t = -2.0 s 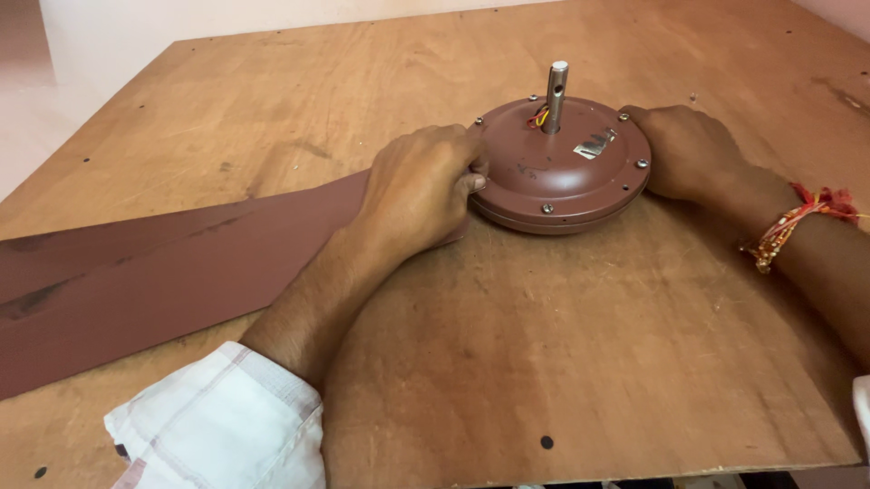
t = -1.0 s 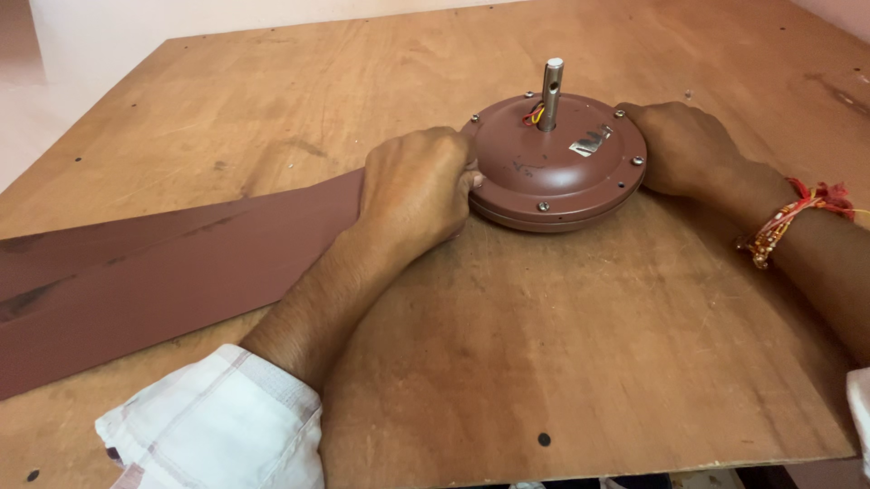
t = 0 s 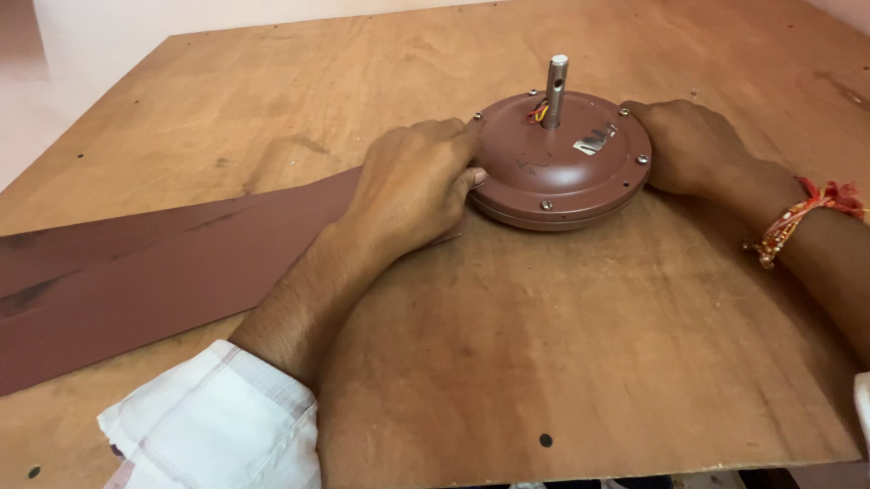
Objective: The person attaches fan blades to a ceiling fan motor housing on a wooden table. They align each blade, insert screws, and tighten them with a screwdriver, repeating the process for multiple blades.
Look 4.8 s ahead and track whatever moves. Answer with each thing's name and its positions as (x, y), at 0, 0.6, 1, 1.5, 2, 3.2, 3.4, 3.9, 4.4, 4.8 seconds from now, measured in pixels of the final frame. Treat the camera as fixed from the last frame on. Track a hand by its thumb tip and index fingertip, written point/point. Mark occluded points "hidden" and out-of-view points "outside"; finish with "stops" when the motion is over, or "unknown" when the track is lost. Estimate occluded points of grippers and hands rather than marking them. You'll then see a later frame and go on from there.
small green screwdriver: hidden hidden hidden hidden (480, 133) (472, 148) stops
left hand: (477, 175)/(464, 162) (477, 177)/(458, 170) (454, 170)/(465, 162) (458, 171)/(463, 159) (457, 180)/(457, 179) (472, 176)/(459, 177) stops
right hand: (621, 152)/(622, 128) (620, 148)/(615, 124) (622, 150)/(617, 129) outside (487, 129)/(480, 110) (468, 119)/(454, 117) (467, 128)/(460, 130) (460, 124)/(460, 121) (456, 125)/(466, 120) (467, 125)/(455, 108)

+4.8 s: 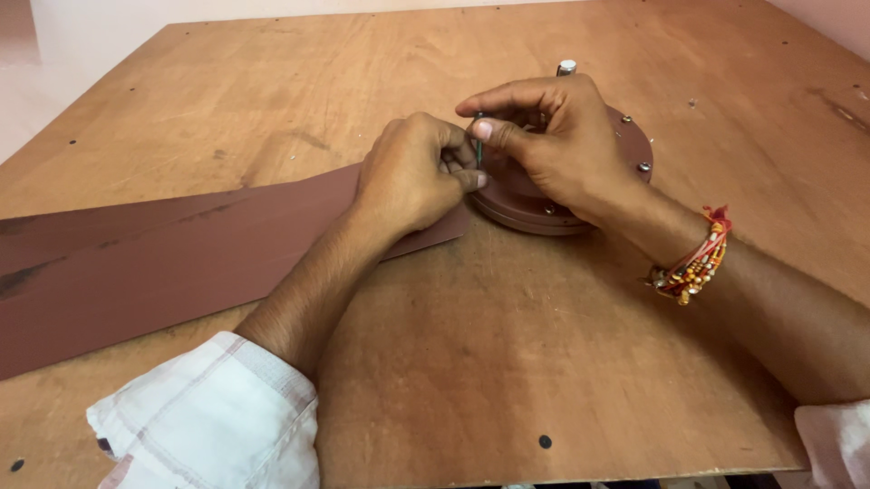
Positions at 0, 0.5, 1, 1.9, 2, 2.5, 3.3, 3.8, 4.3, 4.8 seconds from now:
small green screwdriver: (480, 147) (483, 146) (482, 148) (466, 129) stops
left hand: (481, 180)/(464, 181) (480, 174)/(461, 172) (468, 167)/(462, 165) (447, 166)/(452, 150) (444, 164)/(452, 152) (457, 157)/(460, 152) stops
right hand: (477, 127)/(466, 108) (483, 132)/(464, 113) (475, 132)/(466, 129) (468, 110)/(462, 103) (468, 106)/(459, 100) (468, 116)/(457, 108) (451, 120)/(482, 123) (460, 111)/(454, 99) (466, 102)/(453, 91) (472, 107)/(452, 95)

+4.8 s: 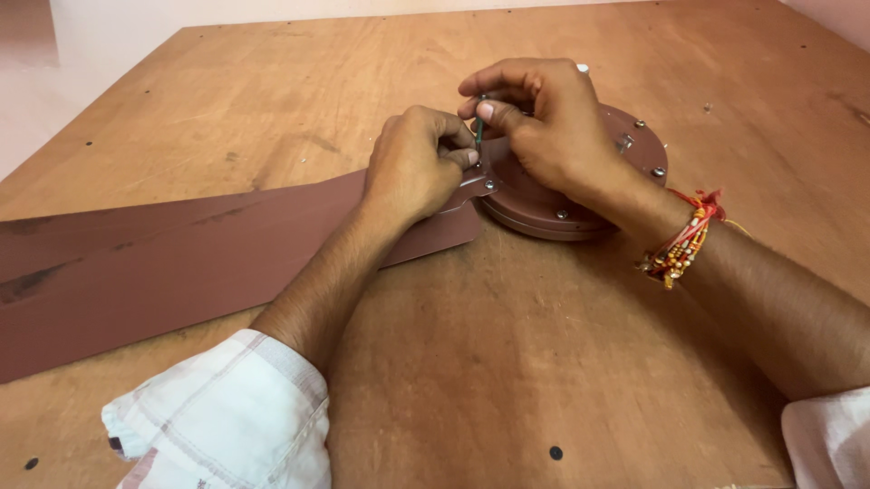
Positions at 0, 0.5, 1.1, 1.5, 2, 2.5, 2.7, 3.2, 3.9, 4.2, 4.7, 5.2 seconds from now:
brown ceiling fan motor housing: (572, 174) (572, 174) (572, 174) (572, 174) (572, 174) (572, 174) (572, 174) (572, 174) (569, 181) (572, 185) (572, 199) (572, 199)
brown fan blade: (196, 264) (193, 264) (192, 262) (193, 258) (193, 254) (188, 258) (185, 262) (187, 261) (209, 207) (277, 145) (661, 55) (661, 55)
small green screwdriver: (480, 129) (478, 133) (479, 132) (479, 131) (479, 133) (492, 79) (523, 64) (536, 90) (546, 94) (548, 91) (555, 93) (548, 105)
left hand: (468, 154)/(470, 152) (466, 158)/(468, 158) (468, 155)/(472, 156) (470, 155)/(472, 152) (474, 157)/(472, 154) (496, 207)/(467, 154) (483, 235)/(470, 146) (478, 207)/(454, 124) (443, 228)/(454, 143) (435, 204)/(429, 124) (434, 180)/(408, 158) (445, 177)/(413, 171)
right hand: (482, 105)/(462, 92) (474, 110)/(465, 106) (479, 105)/(474, 103) (479, 103)/(477, 101) (478, 106)/(478, 104) (504, 44)/(512, 47) (534, 21)/(545, 40) (539, 50)/(545, 54) (547, 53)/(554, 58) (551, 51)/(557, 59) (555, 47)/(565, 51) (547, 59)/(556, 62)

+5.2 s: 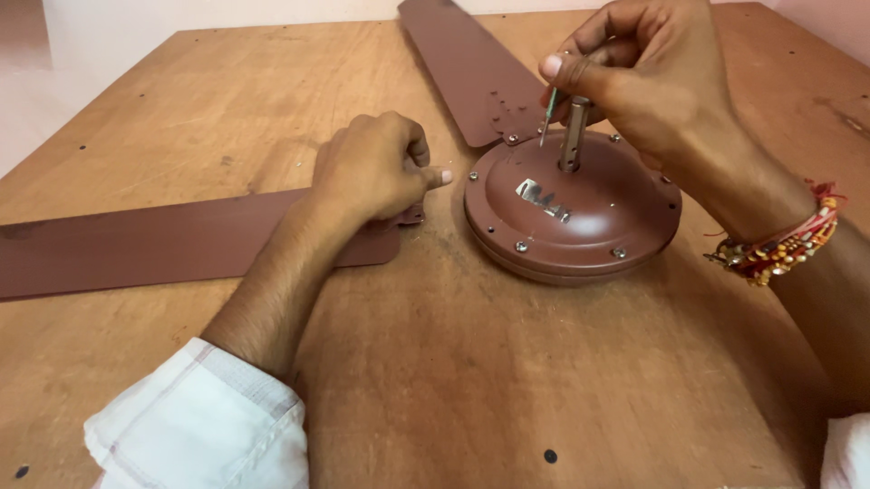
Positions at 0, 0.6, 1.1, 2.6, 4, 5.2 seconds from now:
brown ceiling fan motor housing: (572, 205) (573, 219) (573, 218) (574, 233) stops
brown fan blade: (183, 242) (183, 242) (183, 242) (165, 235) (201, 237) (195, 242)
small green screwdriver: (551, 107) (520, 130) (522, 124) (538, 155) (524, 122) (487, 166)
left hand: (446, 178)/(413, 172) (486, 222)/(474, 179) (464, 181)/(484, 157) (388, 253)/(393, 166) (476, 289)/(482, 169) (478, 255)/(479, 173)
right hand: (549, 61)/(559, 65) (520, 87)/(529, 90) (520, 77)/(527, 81) (510, 124)/(523, 130) (526, 74)/(538, 78) (484, 141)/(487, 133)

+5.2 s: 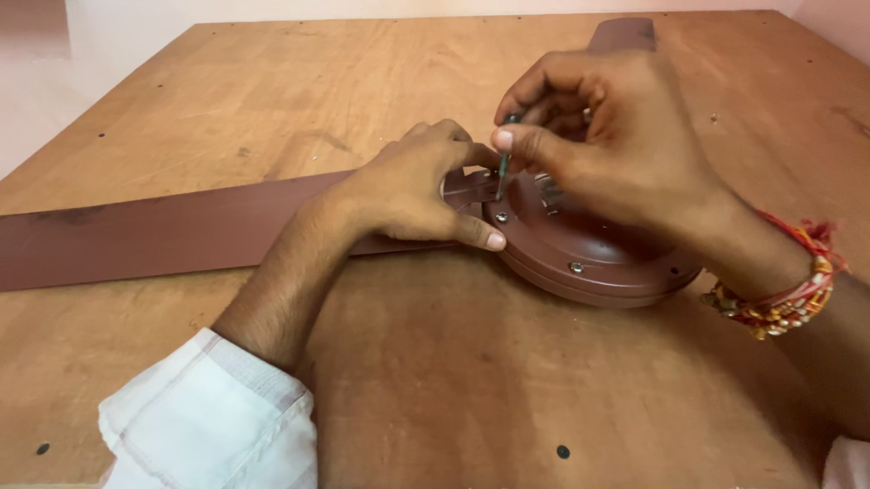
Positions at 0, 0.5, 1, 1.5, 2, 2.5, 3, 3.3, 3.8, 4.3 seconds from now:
small green screwdriver: (504, 160) (505, 173) (509, 177) (510, 181) (513, 176) (518, 168) (511, 175) (530, 128) hidden hidden
left hand: (492, 250)/(494, 168) (492, 208)/(493, 198) (502, 209)/(494, 205) (503, 216)/(493, 207) (499, 213)/(494, 206) (499, 220)/(495, 211) (500, 227)/(494, 211) (504, 223)/(490, 213) (496, 223)/(501, 218) (496, 203)/(491, 197)
right hand: (502, 134)/(506, 127) (498, 142)/(501, 139) (506, 157)/(503, 154) (510, 153)/(506, 130) (515, 143)/(525, 136) (544, 147)/(498, 124) (519, 146)/(508, 112) (550, 105)/(528, 84) (632, 61)/(596, 75) (539, 142)/(598, 174)

